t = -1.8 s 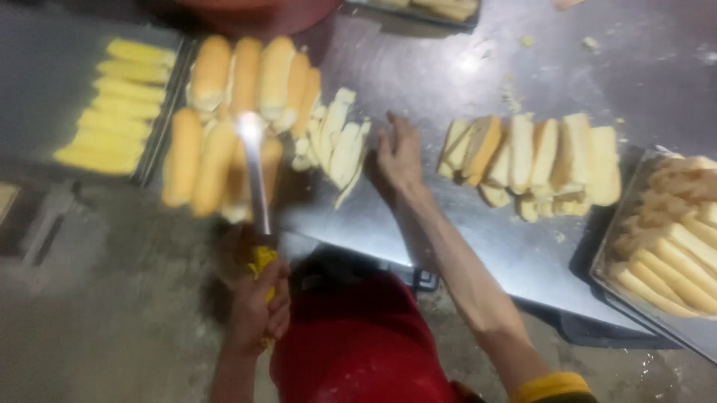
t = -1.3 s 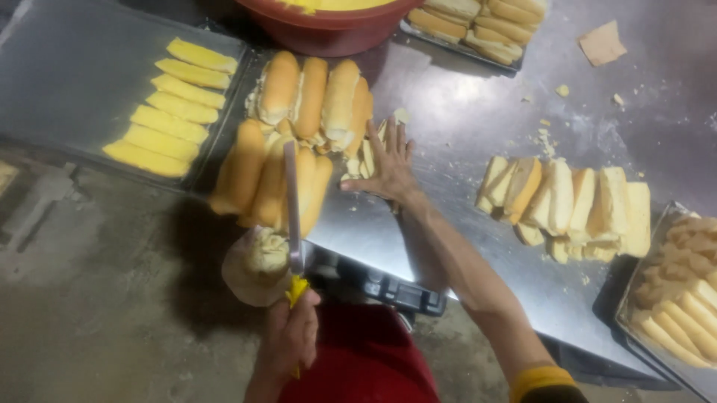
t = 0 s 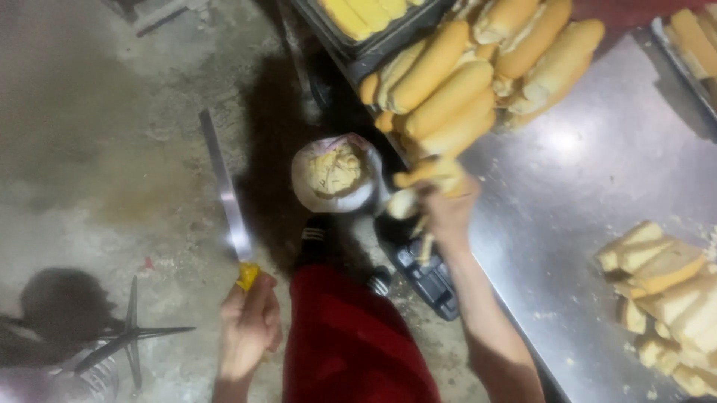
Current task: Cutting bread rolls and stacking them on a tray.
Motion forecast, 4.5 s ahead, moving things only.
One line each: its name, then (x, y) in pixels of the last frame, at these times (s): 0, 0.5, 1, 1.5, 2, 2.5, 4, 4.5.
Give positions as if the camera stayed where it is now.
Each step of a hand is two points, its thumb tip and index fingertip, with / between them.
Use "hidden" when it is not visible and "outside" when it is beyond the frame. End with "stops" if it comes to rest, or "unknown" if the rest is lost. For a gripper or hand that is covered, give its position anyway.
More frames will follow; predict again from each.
long knife with yellow handle: (235, 224) (244, 193) (251, 169) (322, 111) (374, 138) (493, 215) (519, 234) (520, 248)
bunch of pale bread scraps: (428, 186) (349, 183) hidden hidden hidden hidden hidden hidden
golden bread roll: hidden hidden hidden (521, 127) (584, 218) (583, 265) (593, 244) (593, 244)
golden bread roll: hidden hidden hidden (504, 97) (579, 185) (559, 245) (570, 259) (582, 265)
right hand: (427, 185)/(422, 177) (346, 192)/(355, 164) (375, 196)/(369, 183) (475, 100)/(576, 84) (544, 206)/(656, 169) (600, 258)/(633, 241) (544, 254)/(595, 226) (548, 249)/(600, 225)

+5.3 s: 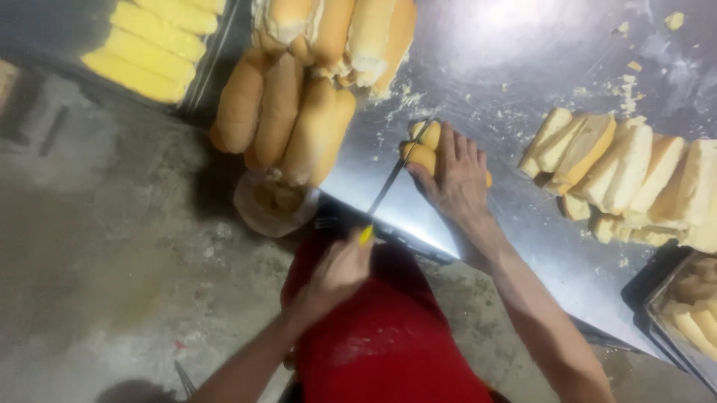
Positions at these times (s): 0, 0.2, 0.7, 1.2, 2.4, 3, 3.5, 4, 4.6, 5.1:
long knife with yellow handle: (391, 188) (384, 191) (366, 188) (372, 177) (414, 161) (380, 187) (368, 169) (401, 155) (418, 153) (412, 170)
golden bread roll: (441, 141) (445, 146) (459, 165) (468, 159) (456, 168) (489, 156) (444, 158) (418, 156) (424, 159) (423, 163)
golden bread roll: (445, 167) (446, 173) (436, 147) (439, 158) (454, 144) (491, 136) (510, 138) stops
left hand: (367, 247)/(360, 238) (364, 242)/(358, 241) (352, 230)/(340, 230) (353, 220)/(346, 224) (384, 215)/(381, 215) (360, 231)/(349, 218) (365, 210)/(359, 212) (390, 201)/(376, 198) (403, 193)/(389, 191) (383, 231)/(381, 208)
right hand: (407, 166)/(446, 123) (404, 178)/(444, 122) (438, 199)/(447, 134) (445, 148)/(472, 139) (415, 173)/(447, 128) (452, 158)/(493, 118) (443, 164)/(438, 150) (421, 148)/(455, 116) (434, 151)/(451, 121) (435, 157)/(450, 126)

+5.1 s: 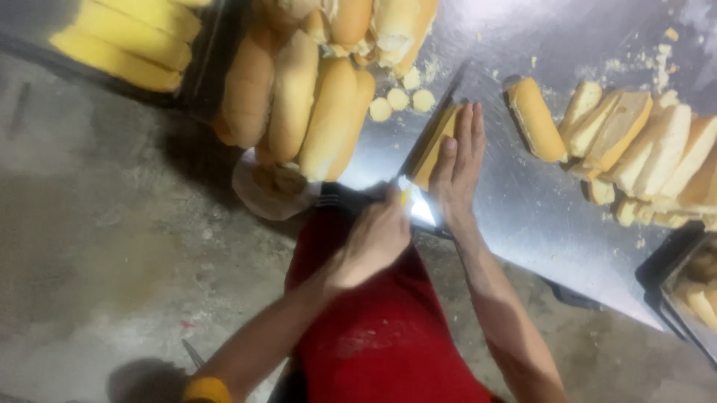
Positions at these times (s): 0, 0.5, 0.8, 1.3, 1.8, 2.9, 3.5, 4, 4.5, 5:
long knife with yellow handle: (426, 154) (404, 186) (401, 187) (409, 140) (435, 143) (417, 176) (410, 156) (435, 155) (432, 151) (437, 146)
golden bread roll: (439, 148) (436, 148) (437, 146) (468, 143) (442, 146) (439, 144) (444, 144) (438, 136) (447, 122) (447, 123)
left hand: (396, 219)/(393, 195) (386, 237)/(376, 232) (377, 241)/(374, 235) (389, 194)/(377, 189) (421, 185)/(408, 182) (403, 237)/(398, 244) (402, 200)/(380, 178) (416, 210)/(397, 193) (410, 215)/(394, 205) (409, 213)/(395, 202)
right hand: (453, 143)/(468, 107) (451, 136)/(469, 103) (446, 138)/(465, 104) (453, 163)/(472, 138) (454, 132)/(469, 98) (452, 133)/(467, 101) (487, 131)/(501, 99) (463, 117)/(468, 91) (468, 111)/(473, 86) (468, 109)/(475, 85)

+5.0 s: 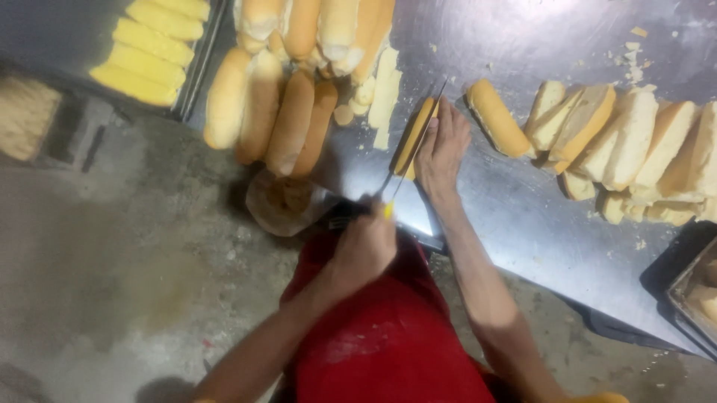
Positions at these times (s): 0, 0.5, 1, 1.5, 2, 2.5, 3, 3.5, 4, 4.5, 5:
long knife with yellow handle: (411, 160) (405, 172) (411, 155) (408, 166) (383, 206) (337, 201) (337, 176) (344, 173) (368, 194) (384, 175) (444, 142)
golden bread roll: (418, 138) (418, 139) (420, 137) (419, 137) (417, 128) (435, 133) (442, 120) (689, 131) (674, 148) stops
golden bread roll: (499, 119) (499, 119) (499, 119) (499, 119) (499, 119) (499, 119) (499, 119) (499, 119) (491, 128) (453, 147) (447, 155)
left hand: (388, 224)/(378, 215) (388, 225)/(379, 222) (395, 204)/(383, 199) (388, 212)/(382, 219) (358, 264)/(354, 270) (325, 271)/(325, 283) (333, 235)/(329, 233) (343, 234)/(344, 230) (354, 244)/(349, 247) (375, 223)/(363, 211) (425, 190)/(417, 180)
right hand: (435, 124)/(443, 102) (436, 122)/(443, 102) (438, 119)/(449, 100) (413, 132)/(433, 96) (415, 123)/(435, 87) (468, 136)/(492, 114) (418, 147)/(485, 99) (626, 150)/(693, 120) (470, 152)/(501, 101) (435, 134)/(490, 101) (455, 139)/(467, 112)

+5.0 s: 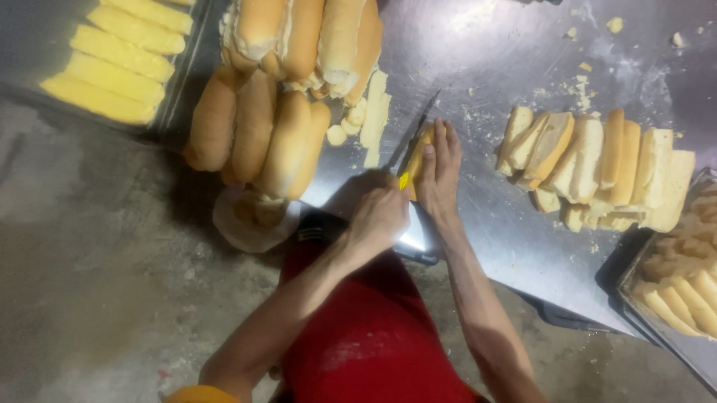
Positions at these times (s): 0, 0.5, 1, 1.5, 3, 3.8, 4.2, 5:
long knife with yellow handle: (419, 148) (407, 166) (407, 167) (377, 215) (408, 156) (397, 184) (378, 210) (405, 166)
golden bread roll: (421, 160) (415, 162) (414, 160) (409, 164) (409, 169) (400, 172) (400, 171) (405, 157)
left hand: (403, 195)/(393, 184) (381, 224)/(374, 201) (379, 237)/(378, 227) (360, 269)/(357, 258) (384, 221)/(381, 210) (380, 255)/(381, 261) (363, 265)/(353, 250) (387, 224)/(374, 209)
right hand: (430, 145)/(439, 119) (426, 147)/(436, 120) (426, 145)/(435, 118) (421, 146)/(434, 119) (415, 154)/(423, 125) (411, 153)/(422, 124) (410, 151)/(420, 123) (424, 139)/(430, 117)

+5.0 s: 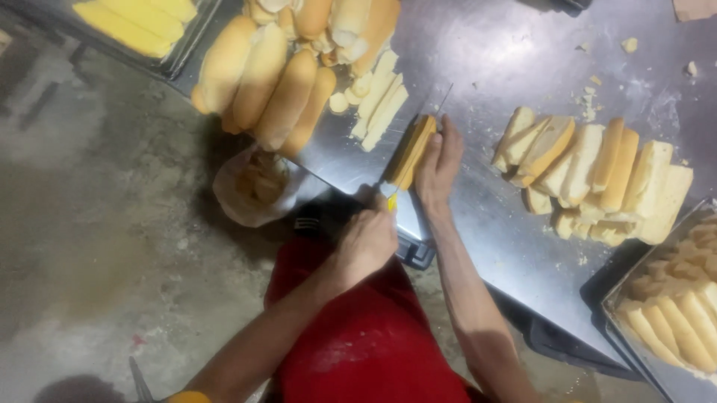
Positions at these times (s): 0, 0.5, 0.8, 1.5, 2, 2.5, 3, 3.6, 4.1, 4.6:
long knife with yellow handle: (413, 160) (416, 158) (408, 175) (419, 146) (402, 183) (403, 175) (396, 182) (341, 249) (333, 170) (339, 138)
golden bread roll: (414, 152) (416, 150) (417, 146) (417, 140) (422, 145) (421, 142) (419, 139) (423, 135) (449, 155) (495, 156)
left hand: (388, 216)/(377, 199) (386, 222)/(377, 201) (383, 225)/(377, 230) (392, 208)/(383, 202) (385, 228)/(373, 221) (389, 215)/(374, 211) (381, 216)/(372, 223) (313, 300)/(307, 307) (315, 233)/(312, 240) (326, 203)/(319, 203)
right hand: (436, 135)/(444, 116) (435, 130)/(439, 111) (438, 129)/(441, 110) (436, 125)/(444, 106) (440, 126)/(448, 107) (443, 126)/(449, 109) (419, 136)/(434, 104) (423, 132)/(444, 98) (453, 137)/(494, 122) (491, 144)/(506, 137)

